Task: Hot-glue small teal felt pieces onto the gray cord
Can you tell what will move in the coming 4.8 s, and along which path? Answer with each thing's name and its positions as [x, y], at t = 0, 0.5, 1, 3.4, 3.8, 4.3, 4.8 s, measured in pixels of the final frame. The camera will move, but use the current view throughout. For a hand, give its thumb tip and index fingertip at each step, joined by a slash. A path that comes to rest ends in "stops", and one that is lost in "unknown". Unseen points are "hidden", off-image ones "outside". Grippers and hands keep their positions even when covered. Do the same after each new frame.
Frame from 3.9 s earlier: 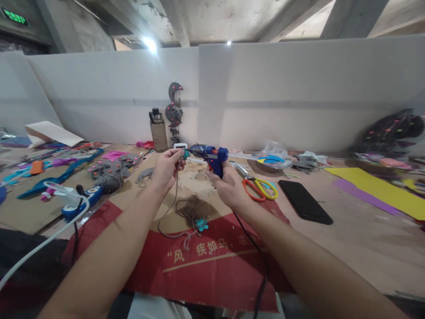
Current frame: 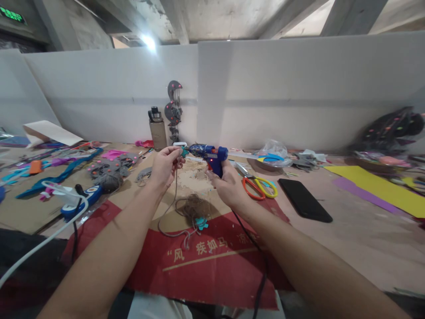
blue hot glue gun: [212, 154] [213, 154] [214, 154] hidden [215, 172] hidden hidden
small teal felt piece: [184, 152] [183, 151] [184, 152] [182, 151] [190, 155] [201, 163] [207, 165]
gray cord: [181, 216] [181, 216] [181, 216] [182, 214] [185, 213] [187, 212] [189, 211]
left hand: [184, 150]/[180, 149] [183, 149]/[179, 149] [184, 150]/[180, 150] [182, 151]/[179, 151] [189, 155]/[188, 152] [197, 163]/[199, 162] [208, 165]/[206, 164]

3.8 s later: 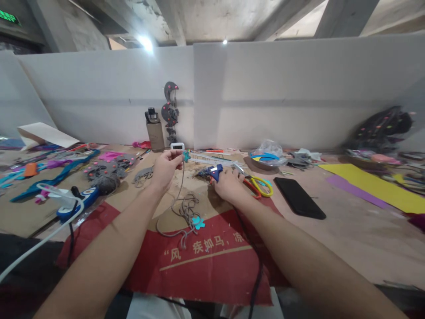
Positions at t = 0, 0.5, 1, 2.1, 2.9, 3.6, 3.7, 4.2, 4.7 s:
small teal felt piece: [187, 156] [198, 164] [203, 166] [202, 164] [204, 167] [203, 168] [203, 169] [203, 170] [202, 172]
left hand: [186, 155]/[184, 152] [194, 164]/[196, 162] [204, 165]/[202, 164] [202, 162]/[201, 163] [204, 164]/[203, 165] [204, 165]/[203, 166] [204, 165]/[203, 167] [204, 166]/[203, 168] [203, 169]/[201, 170]
right hand: [214, 179]/[218, 177] [197, 170]/[203, 167] [207, 164]/[207, 166] [204, 165]/[205, 169] [207, 164]/[211, 164] [205, 166]/[205, 167] [205, 165]/[206, 167] [205, 166]/[205, 168] [204, 169]/[205, 173]

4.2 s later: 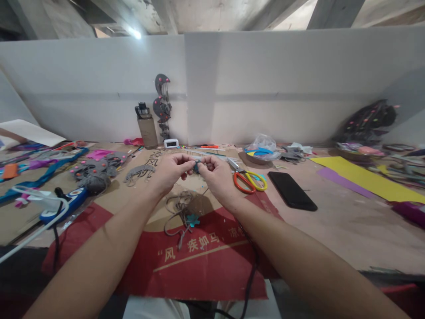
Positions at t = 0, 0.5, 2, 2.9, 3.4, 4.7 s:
left hand: [197, 163]/[196, 164] [196, 166]/[194, 167] [200, 168]/[197, 173] [196, 165]/[196, 165] stops

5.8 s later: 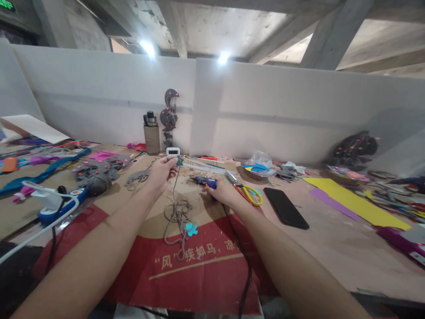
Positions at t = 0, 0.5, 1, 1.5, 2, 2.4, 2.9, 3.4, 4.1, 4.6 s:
blue hot glue gun: [208, 183] [215, 157] [206, 162] stops
right hand: [205, 187]/[213, 189] [213, 173]/[212, 166] [203, 175]/[200, 170] [203, 176]/[201, 170] [203, 175]/[202, 171] [203, 177]/[201, 169] [202, 177]/[201, 167] stops

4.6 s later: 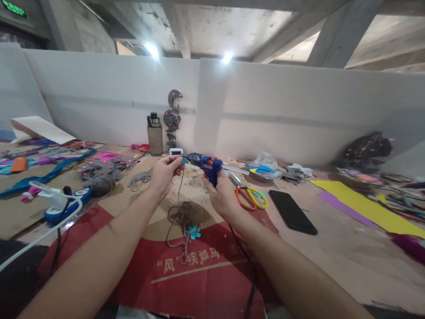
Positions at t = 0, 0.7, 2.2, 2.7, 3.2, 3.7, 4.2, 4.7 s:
blue hot glue gun: [207, 165] [207, 165] [207, 165] [209, 164] [209, 174] [208, 176] [206, 179] [206, 179]
small teal felt piece: [184, 160] [183, 161] [184, 160] [182, 159] [184, 161] [201, 170] [201, 173] [202, 178]
left hand: [184, 158]/[182, 158] [184, 158]/[182, 158] [184, 157]/[182, 158] [182, 157]/[180, 156] [184, 160]/[181, 159] [201, 169]/[200, 169] [202, 170]/[201, 170] [204, 174]/[202, 176]
right hand: [205, 178]/[205, 166] [205, 177]/[205, 166] [206, 178]/[206, 167] [207, 177]/[207, 171] [209, 183]/[211, 182] [200, 176]/[205, 167] [205, 172]/[204, 170] [205, 174]/[205, 177]

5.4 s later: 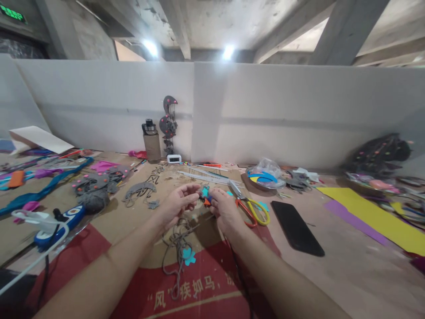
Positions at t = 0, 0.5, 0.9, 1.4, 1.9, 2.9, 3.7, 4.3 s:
small teal felt piece: [205, 192] [205, 191] [201, 195] [199, 195] [198, 196] [199, 196] [181, 183] [181, 181]
gray cord: [177, 250] [175, 243] [175, 247] [176, 245] [177, 242] [177, 242] [176, 242] [178, 238]
left hand: [199, 195]/[200, 187] [185, 183]/[183, 189] [198, 194]/[199, 194] [199, 196]/[198, 196] [198, 195]/[197, 194] [199, 194]/[199, 193] [182, 181]/[180, 181] [181, 180]/[179, 179]
right hand: [208, 189]/[211, 193] [208, 189]/[210, 192] [204, 192]/[207, 195] [201, 194]/[203, 196] [200, 195]/[201, 198] [201, 194]/[202, 196] [188, 204]/[187, 205] [211, 205]/[214, 201]

